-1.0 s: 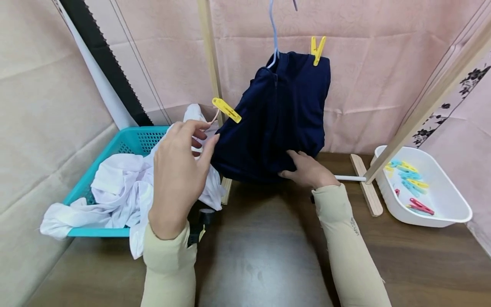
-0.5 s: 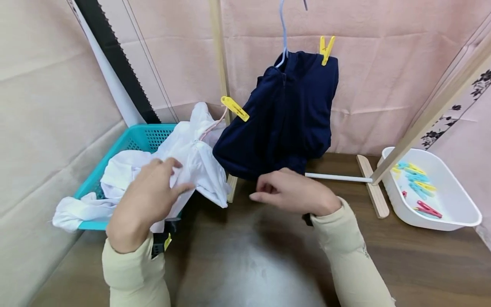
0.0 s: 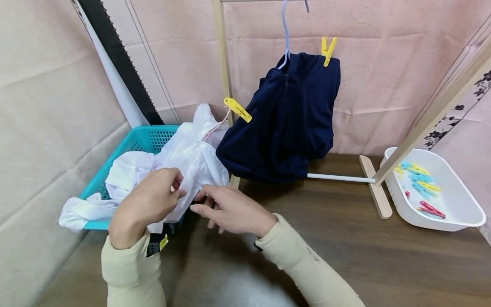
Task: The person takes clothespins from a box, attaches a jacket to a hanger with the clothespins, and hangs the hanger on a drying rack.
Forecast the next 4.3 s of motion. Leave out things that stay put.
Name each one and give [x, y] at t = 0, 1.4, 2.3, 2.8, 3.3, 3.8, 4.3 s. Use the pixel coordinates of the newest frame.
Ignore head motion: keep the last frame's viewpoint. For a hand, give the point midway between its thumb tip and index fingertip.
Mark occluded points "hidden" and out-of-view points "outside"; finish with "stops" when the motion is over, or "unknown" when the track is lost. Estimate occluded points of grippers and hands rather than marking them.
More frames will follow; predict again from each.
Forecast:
white jacket on a pink hanger: [173, 169] [176, 177] [183, 165] [162, 162] [155, 194] [246, 221] [359, 207]
left hand: [182, 192] [156, 180] [153, 147] [123, 130] unknown
right hand: [192, 208] [200, 181] [202, 179] [221, 178] [257, 188] [357, 176] [475, 152]

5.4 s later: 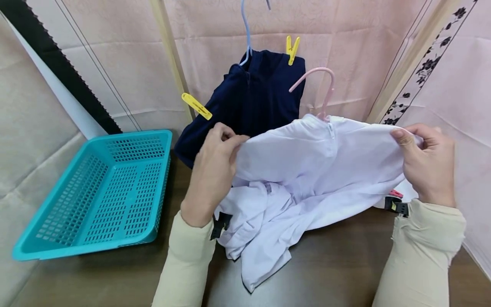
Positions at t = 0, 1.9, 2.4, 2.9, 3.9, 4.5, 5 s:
white jacket on a pink hanger: [299, 183] [287, 175] stops
red clothespin: hidden hidden [382, 187] [393, 173] [425, 130] [395, 118] [366, 120]
left hand: [244, 144] [194, 138] [191, 138] [192, 139] stops
right hand: [392, 132] [383, 178] [382, 188] unknown

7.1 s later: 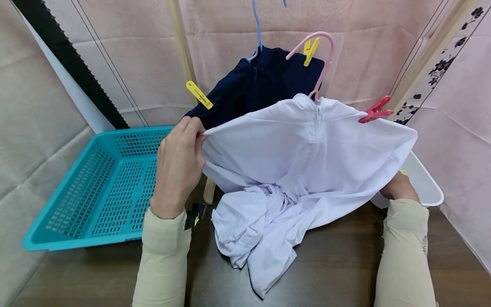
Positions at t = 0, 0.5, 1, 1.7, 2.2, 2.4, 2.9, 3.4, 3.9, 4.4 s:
white jacket on a pink hanger: [294, 175] [294, 175] [294, 175] [293, 175] [294, 176] [293, 175] [308, 168] [306, 176] [289, 177] [301, 181]
red clothespin: [375, 112] [375, 112] [375, 112] [376, 113] [374, 112] [375, 113] [378, 117] [383, 126] [390, 128] [397, 130]
red clothespin: hidden [385, 189] [403, 171] [443, 129] [410, 109] [353, 126] [247, 133] [233, 139] [228, 129] [225, 128]

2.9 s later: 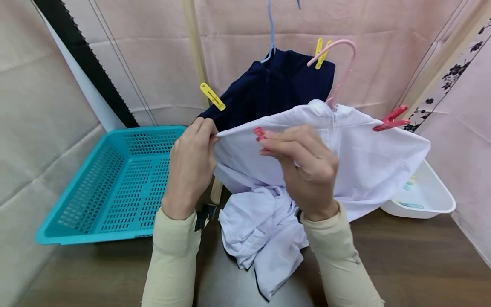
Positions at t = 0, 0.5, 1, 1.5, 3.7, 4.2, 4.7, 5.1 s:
white jacket on a pink hanger: [318, 171] [316, 178] [299, 179] [311, 183] hidden hidden [335, 201] [319, 204]
red clothespin: [391, 120] [397, 130] [404, 132] [411, 135] hidden hidden [362, 73] [347, 83]
red clothespin: [260, 134] [244, 139] [239, 130] [235, 128] hidden hidden [358, 142] [320, 150]
left hand: [217, 138] [220, 138] [218, 138] [218, 136] [226, 129] [234, 132] [313, 208] [285, 206]
right hand: [263, 145] [234, 137] [378, 111] [415, 149] unknown

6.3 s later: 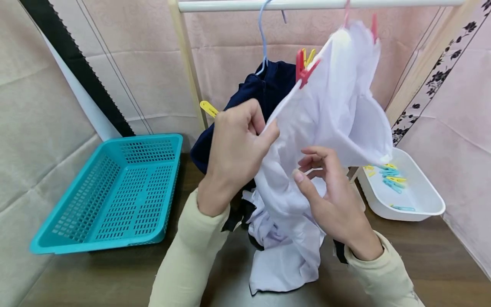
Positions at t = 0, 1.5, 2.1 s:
white jacket on a pink hanger: [311, 153] [312, 142] [317, 121]
red clothespin: [374, 28] [368, 61] [369, 53]
red clothespin: [305, 69] [280, 98] [284, 100]
left hand: [263, 132] [247, 144] [254, 144]
right hand: [297, 162] [290, 187] unknown

